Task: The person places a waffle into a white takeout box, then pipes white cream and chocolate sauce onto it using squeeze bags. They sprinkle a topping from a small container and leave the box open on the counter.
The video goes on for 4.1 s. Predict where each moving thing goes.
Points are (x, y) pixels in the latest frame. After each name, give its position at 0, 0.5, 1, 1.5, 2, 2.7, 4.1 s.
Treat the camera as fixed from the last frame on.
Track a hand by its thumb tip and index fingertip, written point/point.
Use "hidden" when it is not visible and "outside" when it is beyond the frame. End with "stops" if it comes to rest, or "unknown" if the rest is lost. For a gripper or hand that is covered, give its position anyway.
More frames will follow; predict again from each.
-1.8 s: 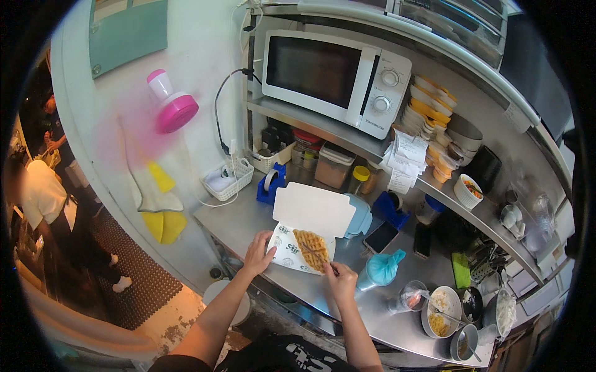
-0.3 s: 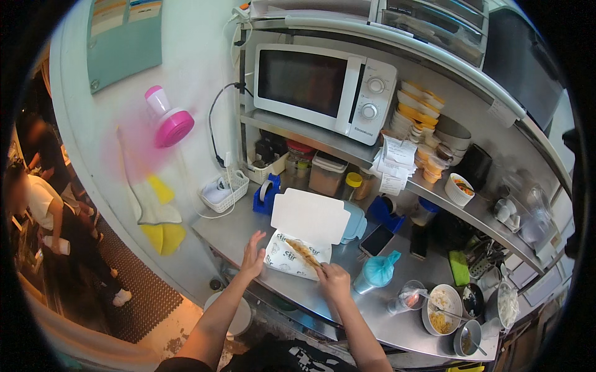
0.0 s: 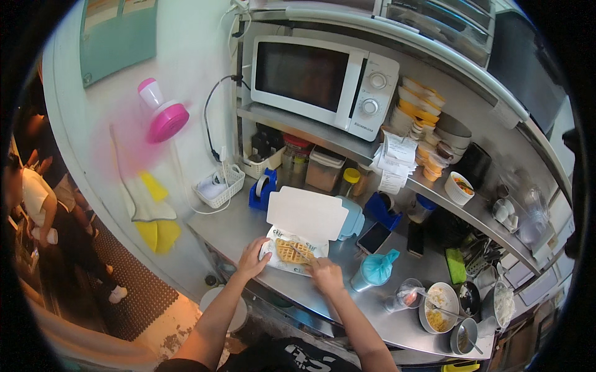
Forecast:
waffle: (293, 251) (293, 255) (293, 255) (293, 255) (293, 255) (286, 258) (286, 265)
white takeout box with paper liner: (302, 232) (302, 232) (302, 232) (302, 232) (293, 235) (287, 235) (290, 242)
metal tongs: (305, 259) (314, 272) (357, 227) (348, 219) stops
left hand: (270, 254)/(267, 240) (271, 256)/(269, 245) (256, 261)/(260, 242) (260, 262)/(260, 245) (266, 278)/(263, 257) (258, 264)/(255, 248) (254, 247)/(253, 243)
right hand: (308, 268)/(314, 266) (327, 282)/(333, 277) (353, 240)/(360, 235) (345, 230)/(354, 225) (323, 285)/(329, 276) (323, 264)/(324, 257) (340, 245)/(340, 234)

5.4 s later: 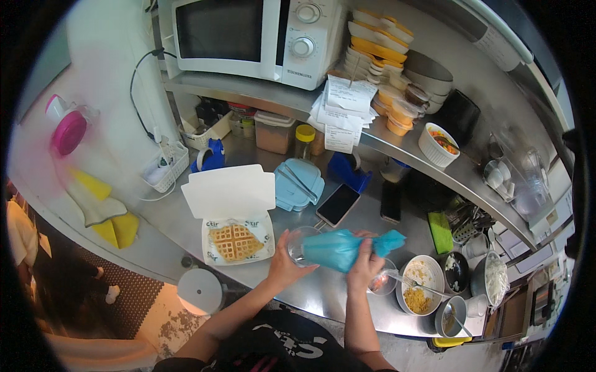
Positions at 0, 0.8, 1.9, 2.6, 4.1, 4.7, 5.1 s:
blue piping bag: (339, 250) (371, 265) (327, 266) (312, 256) (279, 223) stops
left hand: (315, 267)/(283, 230) (295, 270)/(269, 240) (294, 266)/(315, 238) (285, 254)/(296, 231) (268, 233)/(265, 208) stops
right hand: (366, 238)/(357, 237) (428, 273)/(418, 271) (366, 285)/(373, 275) (364, 271)/(367, 224) (301, 206)/(299, 205) (297, 204)/(294, 203) (296, 204)/(296, 203)

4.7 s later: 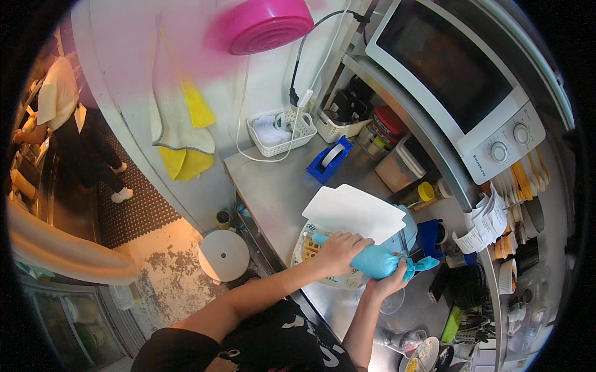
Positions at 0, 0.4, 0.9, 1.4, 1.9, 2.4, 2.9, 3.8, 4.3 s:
left hand: (352, 263)/(371, 242) (353, 263)/(372, 242) (352, 265)/(371, 244) (356, 265)/(374, 245) (355, 268)/(371, 247) (360, 268)/(375, 248) (360, 271)/(376, 250) (363, 270)/(380, 249) (360, 275)/(375, 253)
right hand: (403, 259)/(400, 256) (404, 260)/(402, 258) (402, 260)/(402, 258) (403, 262)/(405, 259) (402, 264)/(404, 260) (405, 266)/(407, 262) stops

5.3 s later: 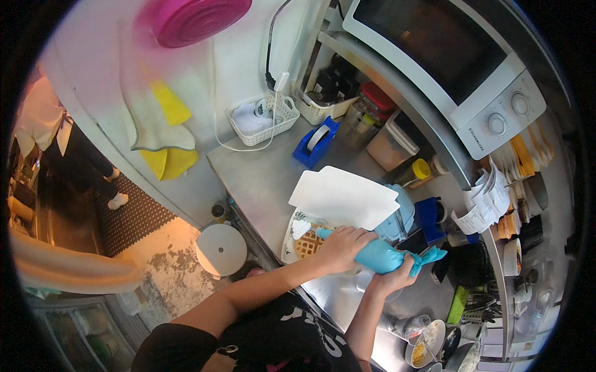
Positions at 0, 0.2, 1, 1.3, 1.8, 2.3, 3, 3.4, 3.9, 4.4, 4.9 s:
left hand: (361, 260)/(377, 236) (362, 260)/(378, 236) (356, 266)/(369, 243) (354, 267)/(368, 243) (361, 263)/(376, 240) (365, 262)/(381, 237) (357, 266)/(372, 242) (353, 269)/(368, 245) (362, 265)/(378, 240) (368, 263)/(384, 239) (368, 262)/(383, 239)

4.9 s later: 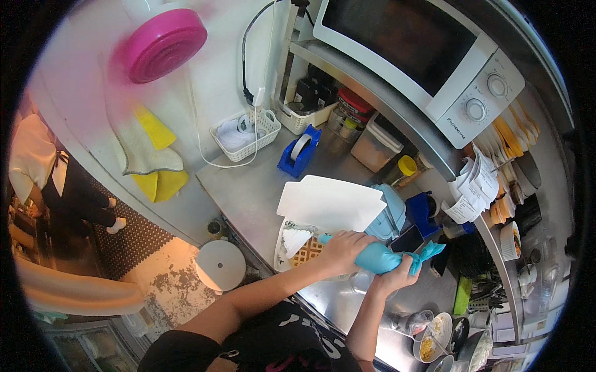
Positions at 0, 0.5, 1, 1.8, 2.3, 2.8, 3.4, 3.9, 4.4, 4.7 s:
blue piping bag: (375, 257) (375, 257) (375, 258) (382, 261) (377, 258) (375, 258) (374, 261) (372, 265) stops
left hand: (362, 264)/(374, 239) (360, 264)/(375, 240) (361, 264)/(374, 241) (364, 264)/(379, 242) (364, 265)/(379, 239) (365, 263)/(377, 238) (362, 267)/(373, 243) (355, 271)/(368, 247) stops
right hand: (405, 255)/(406, 254) (406, 255)/(407, 254) (404, 255)/(406, 254) (409, 269)/(422, 248) (403, 254)/(401, 255) (404, 251)/(399, 252) (404, 253)/(401, 257) (402, 254)/(400, 255) stops

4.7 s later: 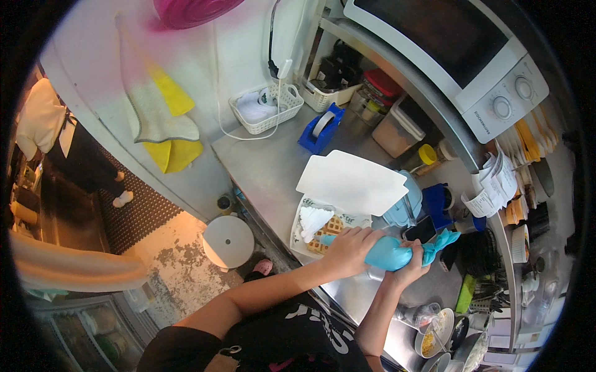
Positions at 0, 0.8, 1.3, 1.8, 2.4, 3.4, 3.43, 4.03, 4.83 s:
blue piping bag: (386, 253) (394, 246) (395, 252) (390, 257) (390, 257) (398, 245) (398, 245) (398, 253) (392, 258)
left hand: (368, 260)/(382, 233) (380, 250)/(395, 228) (380, 257)/(395, 234) (373, 260)/(386, 238) (373, 265)/(384, 238) (388, 250)/(401, 229) (387, 250)/(401, 229) (383, 258)/(398, 237) (375, 266)/(385, 241)
right hand: (415, 241)/(415, 243) (423, 241)/(421, 245) (425, 245)/(422, 249) (420, 245)/(419, 247) (419, 243)/(419, 245) (428, 238)/(426, 242) (428, 238)/(426, 242) (427, 244)/(426, 247) (421, 242)/(424, 244)

